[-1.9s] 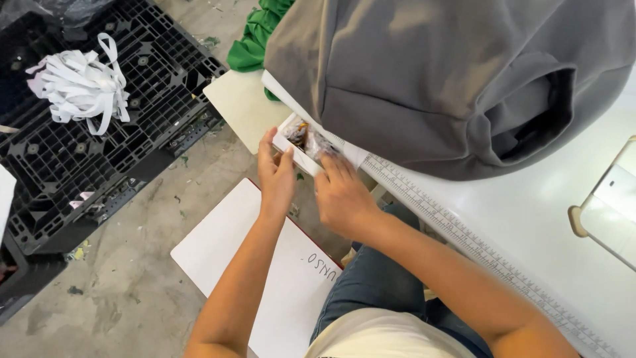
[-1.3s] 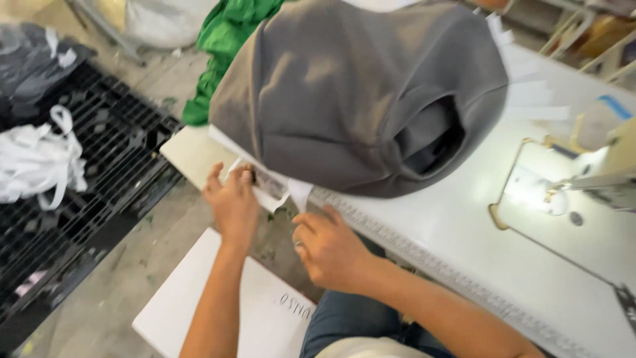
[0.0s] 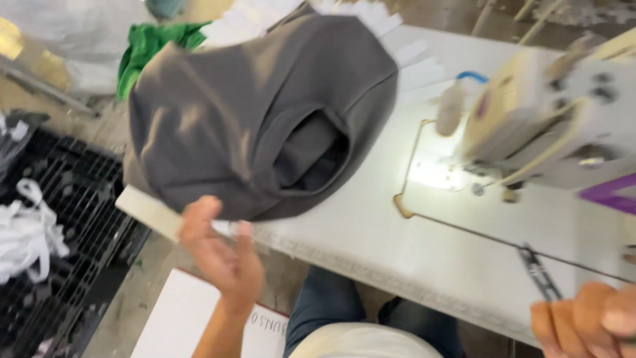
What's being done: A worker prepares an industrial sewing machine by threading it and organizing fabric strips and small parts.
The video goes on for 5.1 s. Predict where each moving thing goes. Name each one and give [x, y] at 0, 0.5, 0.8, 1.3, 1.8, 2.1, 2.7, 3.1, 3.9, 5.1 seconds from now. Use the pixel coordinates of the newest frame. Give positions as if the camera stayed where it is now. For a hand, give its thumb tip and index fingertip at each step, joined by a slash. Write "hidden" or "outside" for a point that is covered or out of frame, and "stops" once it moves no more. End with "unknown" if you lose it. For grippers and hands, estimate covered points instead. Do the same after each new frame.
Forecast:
metal bobbin with green thread: hidden hidden hidden hidden hidden [490, 262] [608, 260] hidden hidden hidden
left hand: [240, 228]/[212, 207] [503, 220]/[518, 203] unknown

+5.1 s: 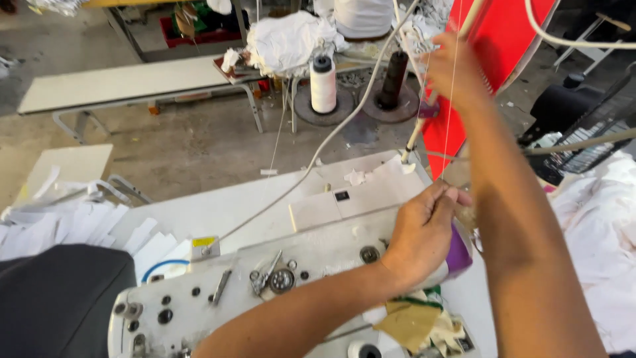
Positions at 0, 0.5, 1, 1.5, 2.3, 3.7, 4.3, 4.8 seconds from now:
white thread strand: [451, 99] hidden hidden hidden [574, 137] [535, 108] [514, 137] [416, 230]
left hand: [451, 193]/[468, 207] [514, 249]/[522, 268] [455, 334]/[467, 303] [439, 320]/[458, 293] [621, 128]/[618, 122] [576, 106]/[572, 128] [547, 147]/[535, 158] [447, 258]/[456, 255]
right hand: [423, 56]/[429, 44] [498, 179]/[478, 181] [400, 107]/[404, 117] [444, 101]/[445, 111] outside/[605, 183] [604, 122]/[593, 133] [532, 229]/[544, 189] [431, 265]/[416, 289]

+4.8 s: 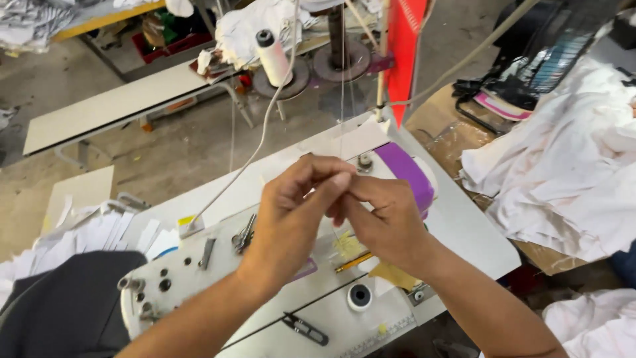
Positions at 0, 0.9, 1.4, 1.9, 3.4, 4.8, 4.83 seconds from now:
black thread snips: [306, 329] [291, 324] [266, 250] [213, 254] [293, 339] outside [288, 356]
metal bobbin with green thread: hidden outside outside outside outside [243, 355] [242, 355]
white thread strand: [348, 171] [250, 193] [192, 206] [158, 229] hidden hidden hidden
left hand: [343, 179]/[352, 176] [216, 225]/[229, 222] [172, 225]/[191, 223] [143, 231]/[162, 236] outside outside outside
right hand: [341, 191]/[334, 215] [300, 344]/[292, 328] [266, 262]/[264, 260] [222, 239]/[220, 247] [305, 347]/[295, 324] outside outside/[288, 353]

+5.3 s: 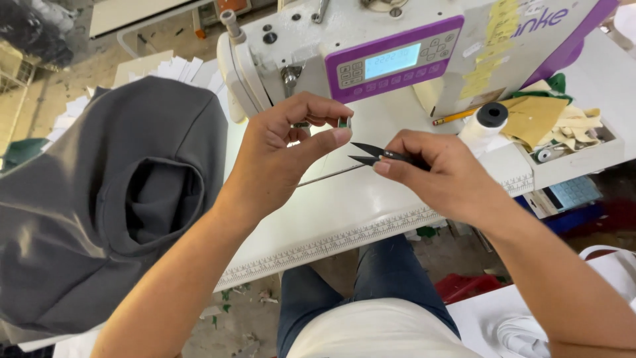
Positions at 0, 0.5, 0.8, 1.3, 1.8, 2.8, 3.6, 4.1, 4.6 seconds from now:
black thread snips: [388, 157] [403, 147] [465, 9] outside outside [385, 203] [388, 199] [379, 190] [379, 190]
metal bobbin with green thread: [344, 124] [359, 113] [327, 70] outside outside hidden hidden outside outside
perforated metal bobbin: outside outside outside hidden hidden [348, 208] [344, 199] [338, 194] [331, 188]
white thread strand: hidden hidden hidden hidden hidden [401, 151] hidden hidden [542, 9]
left hand: [346, 131]/[350, 119] [363, 121]/[369, 105] [333, 80]/[331, 54] outside outside [353, 212]/[364, 204] [352, 200]/[357, 201] [342, 188]/[346, 179] [347, 180]/[349, 159]
right hand: [377, 164]/[394, 177] [393, 152]/[434, 169] [417, 41]/[451, 60] outside outside [388, 208]/[385, 224] [385, 203]/[392, 208] [504, 67]/[508, 58] [543, 11]/[538, 23]

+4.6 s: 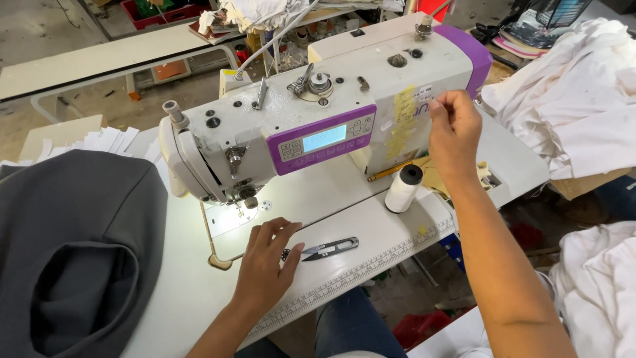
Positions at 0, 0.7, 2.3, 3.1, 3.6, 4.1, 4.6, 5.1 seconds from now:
white thread strand: [433, 101] [453, 117] [330, 206] [310, 212] [273, 233] [284, 130] [285, 194] [287, 247]
left hand: [300, 245]/[300, 223] [279, 258]/[285, 239] [329, 179]/[346, 183] [245, 231]/[247, 238] [253, 240]/[256, 250] [247, 207]/[257, 201] [397, 337]/[408, 331] [275, 280]/[282, 275]
right hand: [435, 103]/[433, 111] [467, 116]/[470, 121] [316, 285]/[295, 280] [283, 321]/[273, 316] [355, 163]/[343, 133] [317, 68]/[320, 72] [360, 101]/[360, 101] [337, 90]/[331, 103]

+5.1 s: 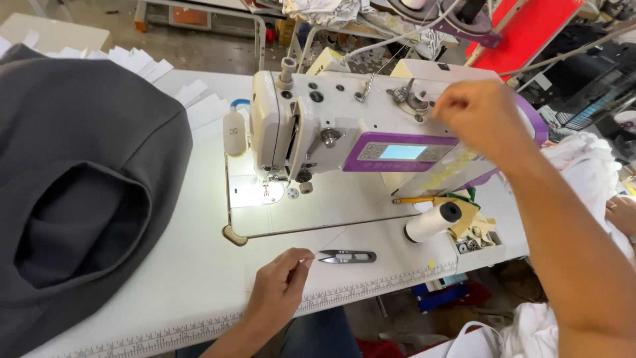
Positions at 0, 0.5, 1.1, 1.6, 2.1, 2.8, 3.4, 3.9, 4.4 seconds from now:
black thread snips: [348, 257] [348, 257] [348, 257] [348, 257] [348, 257] [427, 111] [418, 254] [349, 268] [314, 280]
white thread strand: [336, 237] [325, 255] [356, 219] [399, 190] [402, 179] [391, 211] [378, 248] [325, 281] [312, 266]
left hand: [307, 266]/[313, 262] [309, 265]/[315, 263] [329, 253]/[336, 255] [382, 174]/[392, 178] [391, 181]/[398, 184] [457, 124]/[463, 135] [349, 198]/[356, 198] [326, 289]/[331, 282] [306, 290]/[320, 263]
right hand: [438, 111]/[429, 120] [437, 87]/[431, 99] [418, 95]/[411, 104] [443, 100]/[421, 82] [431, 173]/[425, 155] [427, 117]/[456, 131] [370, 253]/[360, 264] [322, 282]/[339, 298] [323, 283]/[331, 309]

